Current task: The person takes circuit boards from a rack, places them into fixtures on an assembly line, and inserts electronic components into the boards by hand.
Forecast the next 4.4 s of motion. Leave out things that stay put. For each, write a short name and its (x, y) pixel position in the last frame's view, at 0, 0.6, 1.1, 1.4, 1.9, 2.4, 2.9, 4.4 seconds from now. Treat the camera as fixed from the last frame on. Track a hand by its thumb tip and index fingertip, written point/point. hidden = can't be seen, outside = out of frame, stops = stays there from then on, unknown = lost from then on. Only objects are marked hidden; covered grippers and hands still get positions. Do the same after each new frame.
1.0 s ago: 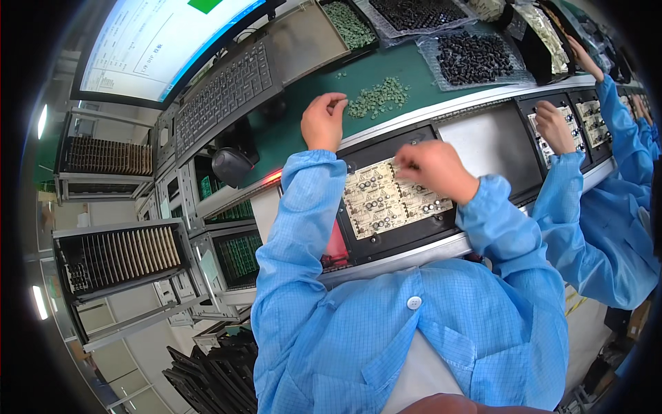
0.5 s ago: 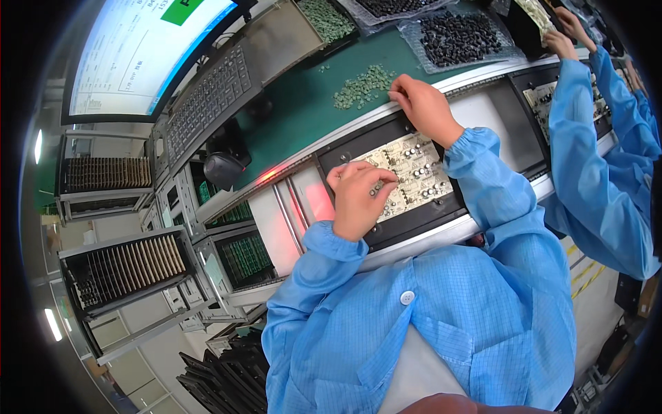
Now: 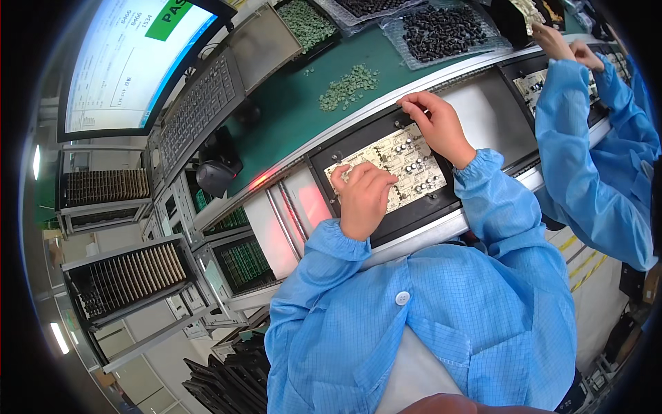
left hand: (389, 184)/(393, 182) (344, 111)/(340, 106) (349, 145)/(344, 142) (342, 164)/(337, 160) (342, 167)/(336, 164) (349, 177)/(351, 175) (356, 177)/(359, 174) (365, 179)/(361, 174)
right hand: (407, 106)/(402, 102) (406, 115)/(403, 108) (418, 190)/(420, 187) (424, 194)/(426, 190) (379, 110)/(379, 106) (382, 99)/(387, 100) (401, 120)/(401, 116) (389, 187)/(393, 182)

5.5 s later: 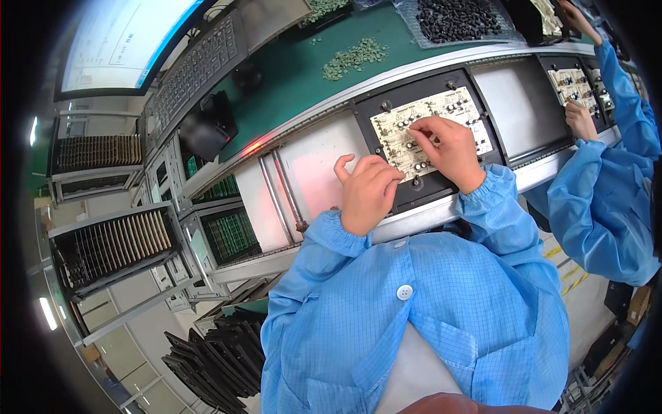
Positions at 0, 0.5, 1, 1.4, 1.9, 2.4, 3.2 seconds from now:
black board fixture tray: hidden (191, 394) (198, 401) (235, 241) (291, 187) (325, 173) (325, 173)
left hand: (396, 180)/(400, 179) (257, 230)/(243, 226) (202, 369)/(185, 377) (273, 263)/(269, 243) (259, 217)/(236, 210) (123, 259)/(119, 258) (97, 267)/(94, 267)
right hand: (413, 133)/(417, 128) (420, 132)/(420, 128) (366, 172)/(364, 171) (329, 241)/(308, 230) (357, 216)/(346, 214) (380, 207)/(382, 206) (376, 196)/(383, 197)

